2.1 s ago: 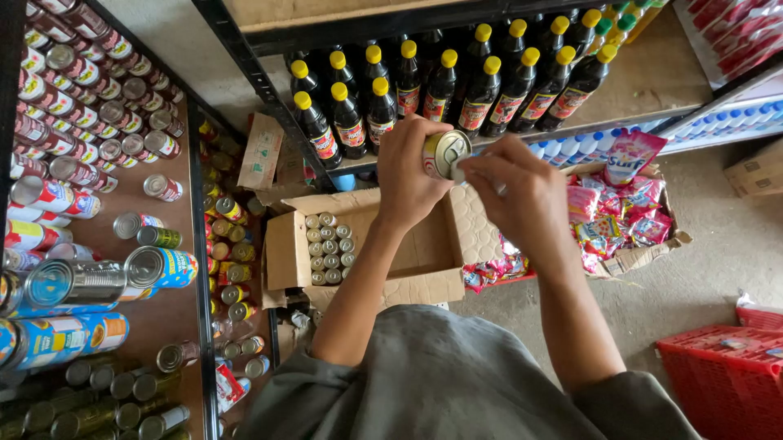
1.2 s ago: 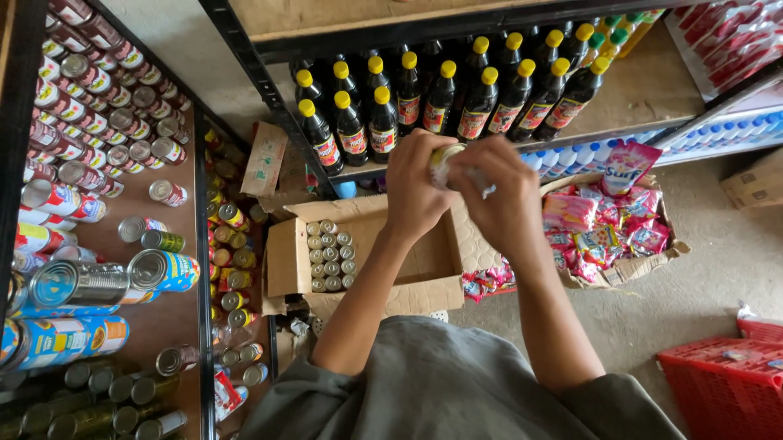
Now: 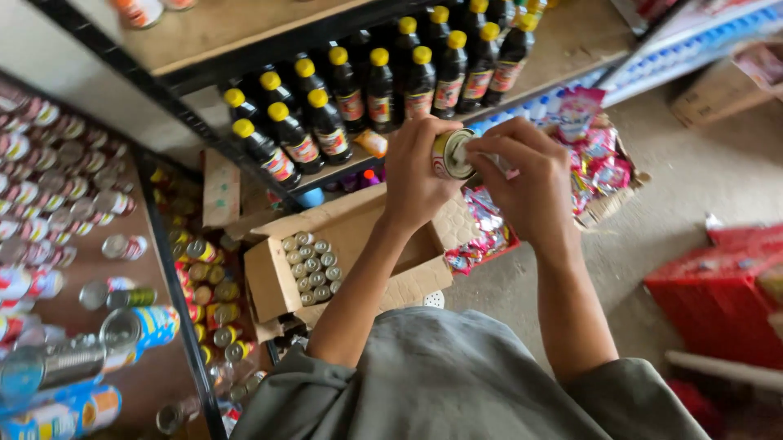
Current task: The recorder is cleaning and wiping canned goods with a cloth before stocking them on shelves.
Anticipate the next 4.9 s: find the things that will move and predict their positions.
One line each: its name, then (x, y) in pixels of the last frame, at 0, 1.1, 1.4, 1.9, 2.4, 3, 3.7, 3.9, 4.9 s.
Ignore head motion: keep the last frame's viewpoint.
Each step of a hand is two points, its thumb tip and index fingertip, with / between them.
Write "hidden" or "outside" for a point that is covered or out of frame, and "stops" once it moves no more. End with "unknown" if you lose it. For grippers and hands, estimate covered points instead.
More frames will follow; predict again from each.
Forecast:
white-labelled tuna can: (453, 154) (483, 180) (466, 189) (436, 182) (430, 187) (422, 174) (413, 167) (408, 173) (386, 168)
small white wiping cloth: (480, 158) (518, 195) (497, 183) (470, 179) (468, 187) (451, 185) (423, 196) (433, 158) (466, 166)
left hand: (464, 166)/(458, 130) (499, 198)/(495, 158) (476, 200)/(476, 163) (440, 183)/(439, 155) (427, 191)/(435, 159) (435, 176)/(423, 145) (423, 167)/(410, 142) (424, 171)/(409, 144) (400, 156)/(392, 145)
right hand: (469, 150)/(466, 148) (502, 181)/(504, 180) (485, 167)/(484, 166) (473, 165)/(465, 173) (448, 166)/(447, 169) (436, 171)/(431, 172) (420, 188)/(421, 191) (435, 161)/(433, 167) (464, 156)/(465, 138)

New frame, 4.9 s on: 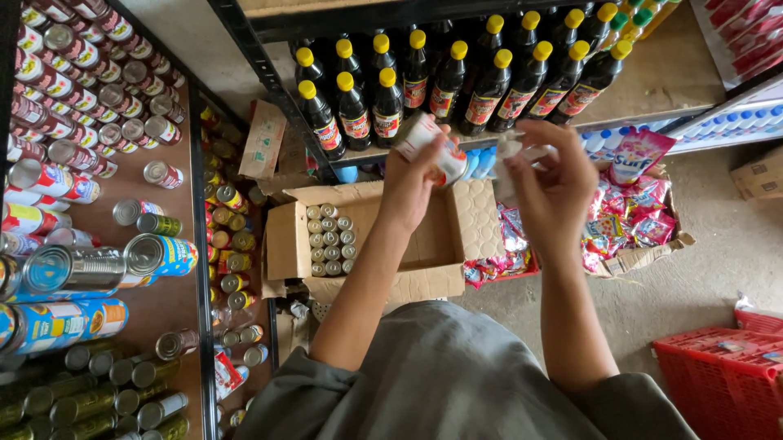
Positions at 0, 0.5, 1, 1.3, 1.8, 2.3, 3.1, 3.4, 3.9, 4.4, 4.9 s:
white-labelled tuna can: (429, 148) (443, 150) (451, 154) (447, 155) (446, 160) (439, 162) (434, 159) (429, 158) (438, 149) (435, 144) (414, 136)
small white wiping cloth: (510, 161) (448, 162) (479, 181) (470, 180) (475, 180) (468, 178) (462, 194) (453, 177) (462, 174) (450, 160) (428, 162)
left hand: (447, 139)/(440, 127) (417, 126)/(448, 136) (429, 124)/(449, 134) (427, 124)/(449, 134) (429, 129)/(446, 138) (421, 130)/(438, 139) (415, 131)/(435, 139) (408, 125)/(426, 136) (418, 122)/(439, 130) (410, 115)/(435, 126) (392, 105)/(417, 115)
right hand: (511, 150)/(518, 132) (444, 180)/(438, 173) (461, 160)/(455, 162) (457, 162)/(453, 165) (462, 160)/(458, 163) (458, 162)/(453, 165) (446, 175)/(441, 179) (450, 169)/(444, 173) (442, 153)/(439, 155) (453, 157)/(444, 163) (414, 146)/(410, 151)

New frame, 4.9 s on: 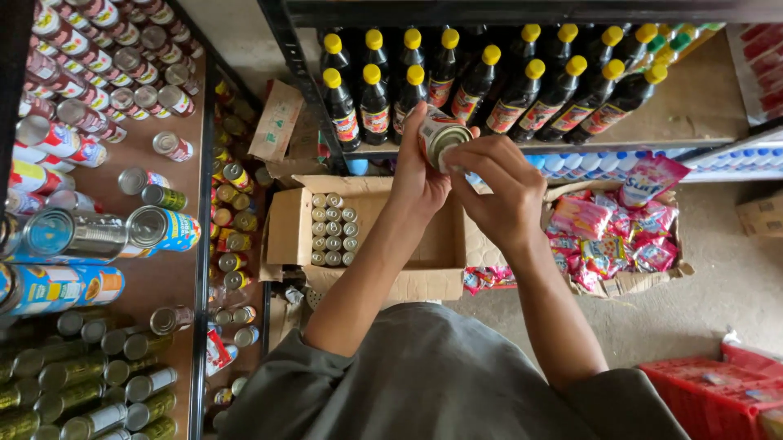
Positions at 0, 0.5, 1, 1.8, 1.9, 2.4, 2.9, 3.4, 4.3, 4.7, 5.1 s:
white-labelled tuna can: (444, 141) (346, 1) outside hidden hidden hidden hidden hidden hidden hidden hidden
white-labelled tuna can: (349, 215) hidden hidden hidden hidden hidden (351, 218) (352, 203) (381, 189) (442, 183) (557, 225)
small white wiping cloth: (464, 172) (412, 1) (394, 20) (372, 41) (367, 70) (359, 187) (382, 230) (386, 229) (404, 162) (466, 175) (550, 241)
left hand: (426, 106)/(449, 119) outside outside (369, 44)/(366, 22) (361, 67)/(355, 45) (338, 180)/(341, 173) (358, 220)/(345, 212) (358, 210)/(348, 197) (380, 167)/(402, 157) (466, 162)/(462, 152) (557, 201)/(562, 212)
right hand: (451, 155)/(447, 159) outside outside (378, 41)/(380, 34) (371, 72)/(368, 60) (359, 193)/(361, 181) (382, 234)/(384, 226) (385, 235)/(386, 226) (376, 220)/(386, 177) (417, 223)/(442, 181) (491, 270)/(534, 240)

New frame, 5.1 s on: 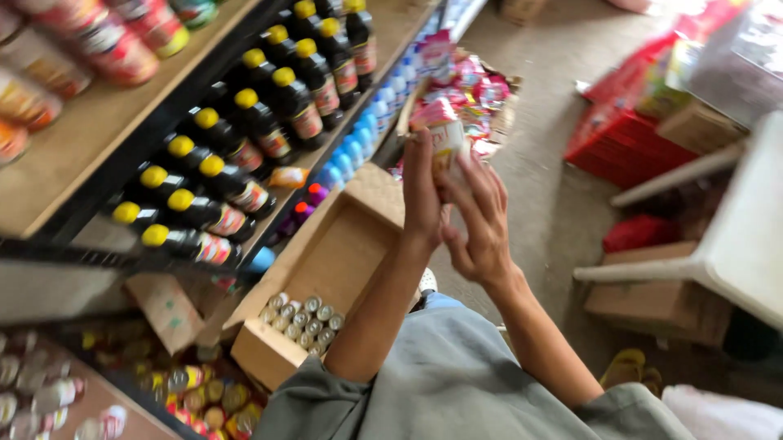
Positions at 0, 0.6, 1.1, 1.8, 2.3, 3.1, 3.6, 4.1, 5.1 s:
white-labelled tuna can: (445, 149) (453, 167) (345, 204) (255, 264) (250, 277) (247, 267) (255, 262) (268, 272) (277, 258)
small white wiping cloth: (455, 165) (468, 137) (337, 159) (266, 260) (268, 266) (267, 266) (258, 266) (244, 233) (230, 227)
left hand: (424, 132)/(435, 135) (449, 138)/(448, 137) (338, 195)/(343, 178) (225, 261)/(222, 238) (225, 278)/(234, 247) (212, 270)/(245, 240) (229, 263)/(245, 239) (237, 265)/(255, 258) (251, 246)/(259, 218)
right hand: (446, 234)/(444, 177) (460, 210)/(460, 148) (359, 243)/(333, 179) (321, 329)/(275, 286) (325, 325)/(276, 291) (317, 329)/(271, 289) (310, 324)/(262, 287) (304, 303)/(251, 256) (299, 294)/(241, 243)

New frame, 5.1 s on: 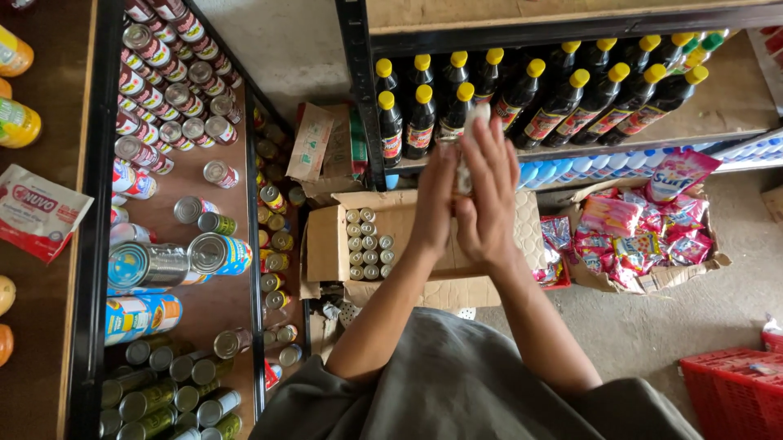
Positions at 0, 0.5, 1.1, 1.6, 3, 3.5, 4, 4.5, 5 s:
white-labelled tuna can: (460, 171) (458, 174) (456, 156) (446, 142) (659, 241) (699, 307) (698, 286) (698, 278) (690, 273)
small white wiping cloth: (477, 117) (478, 121) (457, 149) (446, 159) (726, 228) outside outside (759, 277) (720, 279)
left hand: (464, 145)/(475, 134) (453, 153)/(475, 152) (439, 133)/(460, 146) (427, 124)/(441, 124) (679, 213)/(668, 232) (738, 283)/(735, 291) (731, 261)/(738, 278) (736, 252)/(740, 275) (703, 249)/(701, 260)
right hand: (464, 207)/(463, 136) (459, 215)/(462, 142) (443, 229)/(441, 165) (433, 233)/(429, 177) (641, 278)/(678, 232) (706, 336)/(764, 300) (682, 324)/(734, 276) (655, 318)/(705, 274) (631, 315)/(681, 282)

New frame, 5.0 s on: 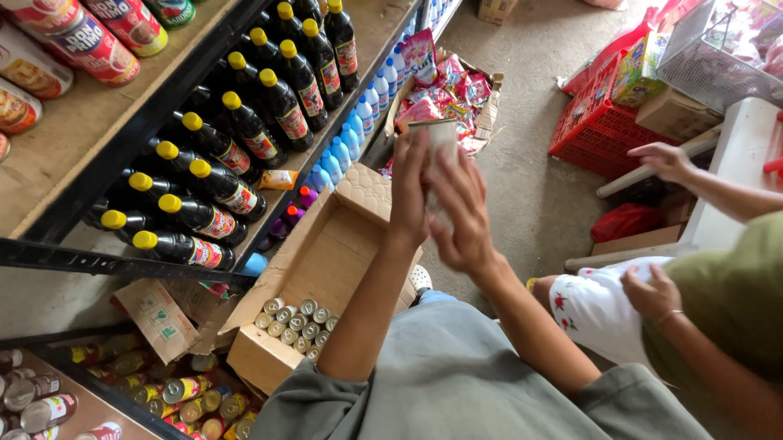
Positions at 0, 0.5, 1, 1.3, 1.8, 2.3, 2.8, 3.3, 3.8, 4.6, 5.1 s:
white-labelled tuna can: (434, 155) (324, 178) (165, 324) (109, 438) outside outside outside outside outside outside outside
small white wiping cloth: (443, 149) (326, 181) (146, 354) outside outside outside outside outside outside outside outside
left hand: (421, 137)/(432, 140) (305, 169)/(310, 165) (107, 349)/(133, 320) outside/(53, 427) outside outside outside outside outside outside outside
right hand: (431, 224)/(430, 172) (349, 256)/(324, 206) (220, 394)/(161, 370) outside outside outside outside outside outside outside outside

